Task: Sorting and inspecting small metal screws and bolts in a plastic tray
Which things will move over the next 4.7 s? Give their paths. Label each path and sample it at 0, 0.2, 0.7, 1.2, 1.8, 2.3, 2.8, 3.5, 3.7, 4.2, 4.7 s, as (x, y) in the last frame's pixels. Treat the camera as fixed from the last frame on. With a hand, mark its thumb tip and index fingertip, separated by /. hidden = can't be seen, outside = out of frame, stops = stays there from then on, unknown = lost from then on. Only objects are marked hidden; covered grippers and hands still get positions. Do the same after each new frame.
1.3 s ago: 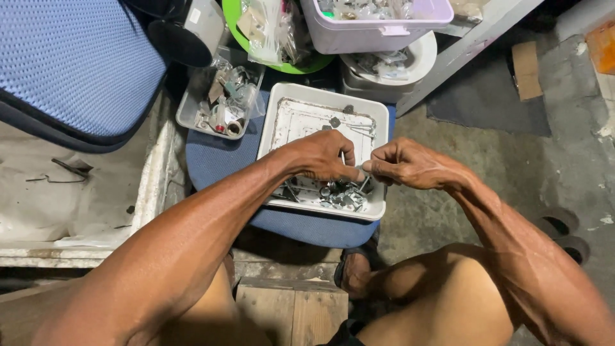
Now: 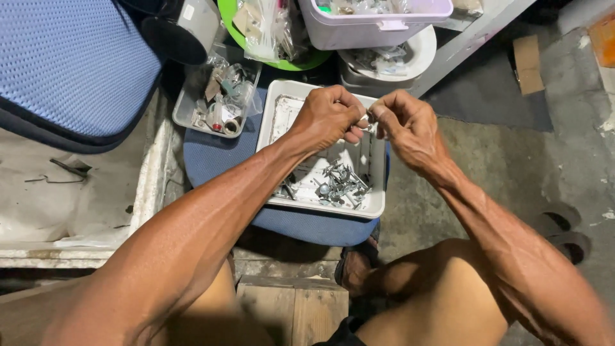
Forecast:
long thin metal nail: (370, 120) (361, 128) (355, 119) (350, 104) (365, 113) hidden hidden hidden hidden hidden hidden
left hand: (360, 113)/(364, 111) (353, 122)/(356, 117) (352, 121)/(352, 117) (324, 98)/(322, 95) (331, 148)/(332, 151) (316, 153)/(312, 153) (346, 152)/(344, 155) (359, 120)/(352, 111) (357, 126)/(351, 120) (329, 128)/(322, 127) (330, 142)/(324, 145)
right hand: (376, 106)/(373, 117) (366, 127)/(354, 107) (357, 128)/(358, 115) (353, 109)/(355, 93) (380, 118)/(378, 113) (338, 167)/(340, 167) (365, 123)/(356, 112) (363, 125)/(358, 117) (363, 125)/(358, 119) (368, 137)/(364, 136) (359, 187)/(362, 187)

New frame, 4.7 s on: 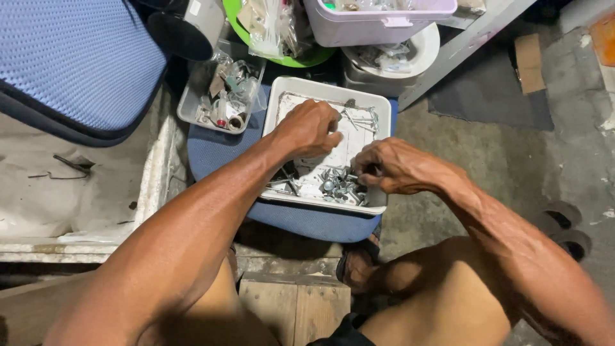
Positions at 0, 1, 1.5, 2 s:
small silver screw: hidden (356, 119) (342, 110) hidden
left hand: (333, 138)/(327, 141) (351, 114)/(350, 117) (323, 111)/(321, 116) (330, 136)/(330, 136)
right hand: (362, 183)/(365, 183) (353, 126)/(352, 108) (345, 119)/(347, 97) (381, 121)/(383, 118)

